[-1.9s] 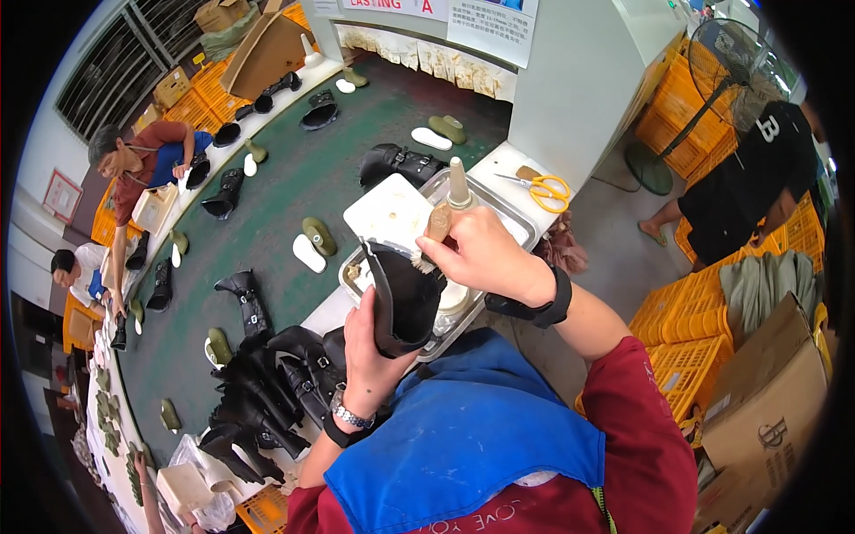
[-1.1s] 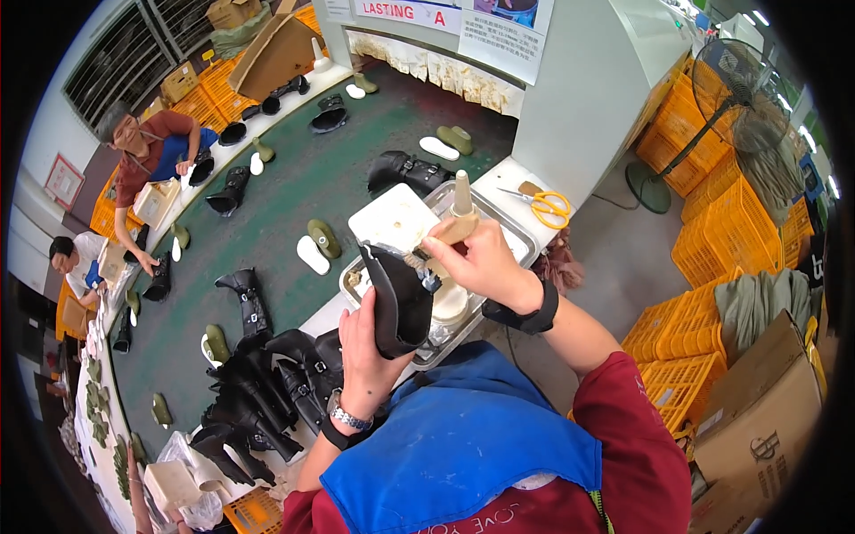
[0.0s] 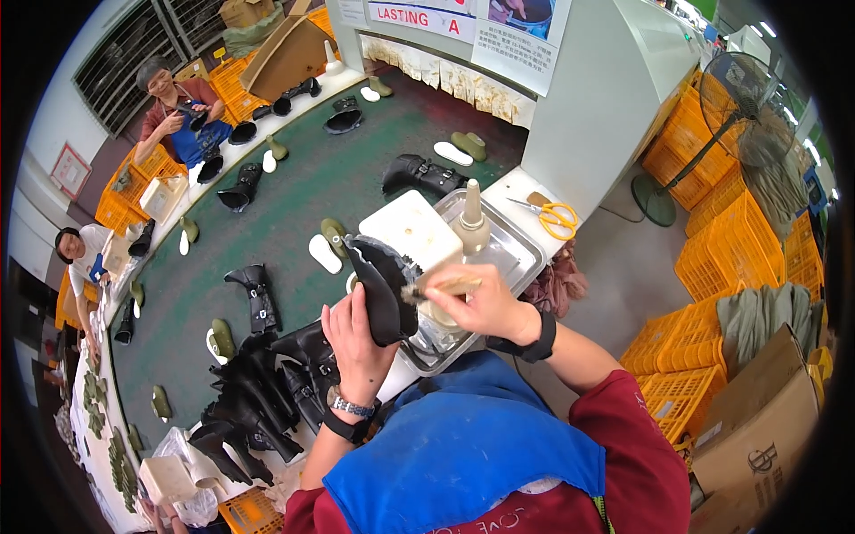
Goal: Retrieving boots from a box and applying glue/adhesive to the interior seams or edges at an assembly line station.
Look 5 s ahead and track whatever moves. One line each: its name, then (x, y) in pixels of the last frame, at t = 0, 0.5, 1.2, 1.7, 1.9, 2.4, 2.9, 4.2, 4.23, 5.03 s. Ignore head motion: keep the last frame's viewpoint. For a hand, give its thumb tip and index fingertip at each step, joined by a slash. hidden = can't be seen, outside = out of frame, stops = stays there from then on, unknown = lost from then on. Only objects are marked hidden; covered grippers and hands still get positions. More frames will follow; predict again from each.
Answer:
left hand: (392, 329)/(358, 283) (372, 318)/(348, 282) (307, 318)/(329, 291) (320, 322)/(318, 289) (301, 317)/(317, 291) (319, 305)/(352, 275) (331, 325)/(340, 304) (373, 358)/(384, 333) (374, 358)/(384, 334) (385, 362)/(379, 324)
right hand: (430, 291)/(430, 286) (426, 299)/(425, 301) (458, 287)/(463, 286) (466, 305)/(472, 303) (479, 288)/(483, 292) (465, 285)/(469, 288) (486, 253)/(492, 267) (420, 276)/(439, 272) (418, 274)/(438, 270) (431, 248)/(449, 252)

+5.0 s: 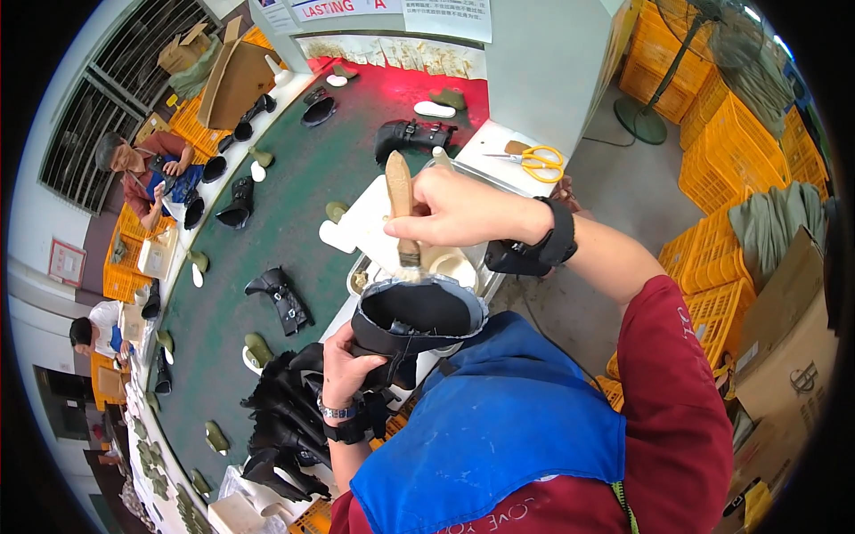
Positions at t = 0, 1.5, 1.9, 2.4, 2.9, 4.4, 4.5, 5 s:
left hand: (389, 359)/(377, 322) (306, 336)/(321, 320) (321, 351)/(339, 329) (330, 385)/(346, 360) (305, 442)/(308, 414) (257, 473)/(245, 457) (256, 473)/(245, 460) (249, 461)/(256, 443)
right hand: (396, 238)/(419, 235) (453, 246)/(462, 252) (455, 282)/(461, 275) (439, 296)/(443, 293) (410, 345)/(423, 335) (376, 384)/(375, 375) (375, 383)/(374, 375) (344, 395)/(343, 387)

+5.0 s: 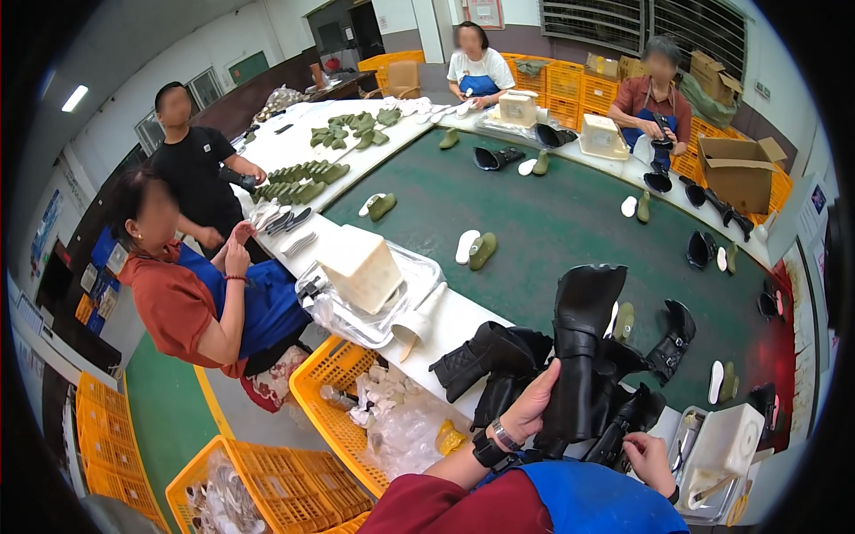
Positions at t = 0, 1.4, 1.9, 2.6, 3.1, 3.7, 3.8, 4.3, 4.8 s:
left hand: (556, 360)/(581, 368) (557, 335)/(558, 328) (517, 230)/(528, 243) (523, 267)/(522, 260) (568, 232)/(569, 220) (668, 421)/(676, 412) (668, 435)/(678, 423) (654, 423)/(664, 421) (635, 407)/(636, 409)
right hand: (625, 446)/(628, 441) (639, 415)/(643, 400) (623, 452)/(632, 442) (626, 460)/(632, 452) (645, 405)/(649, 405) (716, 415)/(698, 405) (712, 417)/(694, 406) (689, 417)/(669, 414) (619, 422)/(608, 428)

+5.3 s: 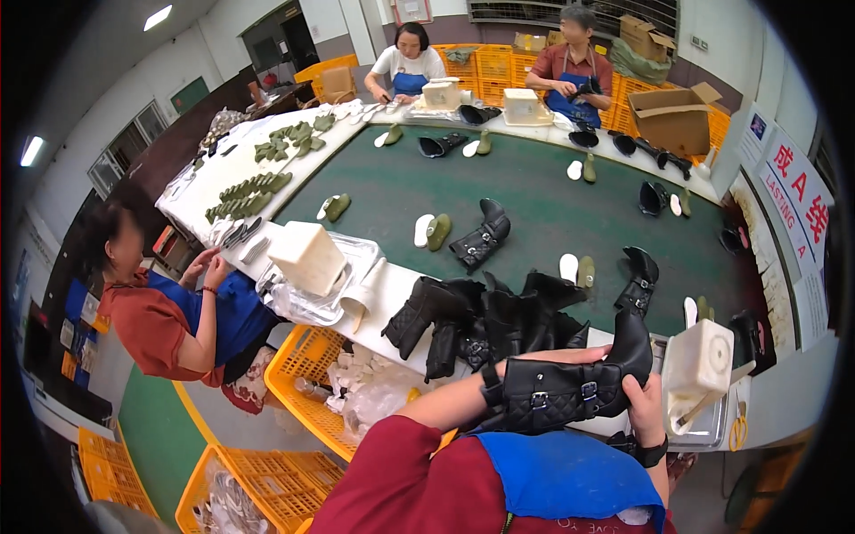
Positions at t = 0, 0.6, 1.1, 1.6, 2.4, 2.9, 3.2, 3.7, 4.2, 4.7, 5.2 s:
left hand: (598, 344)/(619, 363) (681, 415)/(710, 373) (702, 417)/(725, 386) (660, 406)/(687, 355) (632, 439)/(661, 384) (604, 455)/(644, 390) (570, 449)/(611, 387) (544, 445)/(589, 391) (553, 431)/(590, 372) (604, 435)/(652, 385) (631, 402)/(636, 353)
right hand: (624, 378)/(614, 366) (700, 377)/(693, 380) (687, 413)/(691, 416) (676, 414)/(680, 409) (702, 392)/(687, 386) (667, 385)/(654, 392) (640, 377)/(626, 377) (618, 397)/(607, 399) (625, 379)/(616, 375) (688, 405)/(682, 398) (689, 424)/(697, 416)

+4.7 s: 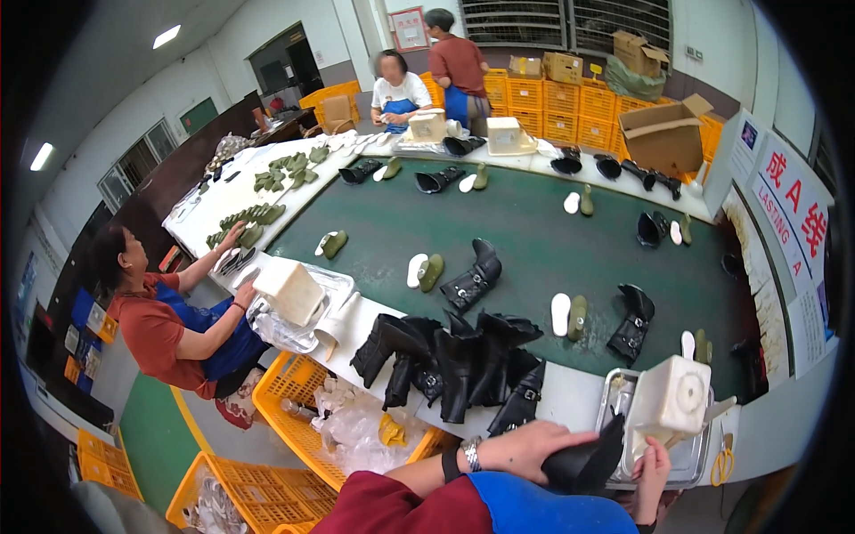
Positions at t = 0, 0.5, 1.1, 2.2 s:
left hand: (541, 475)/(595, 429) (574, 444)/(585, 395) (592, 460)/(617, 395) (563, 477)/(609, 450)
right hand: (652, 446)/(647, 437) (659, 462)/(670, 453) (672, 454)/(670, 457) (735, 452)/(727, 445)

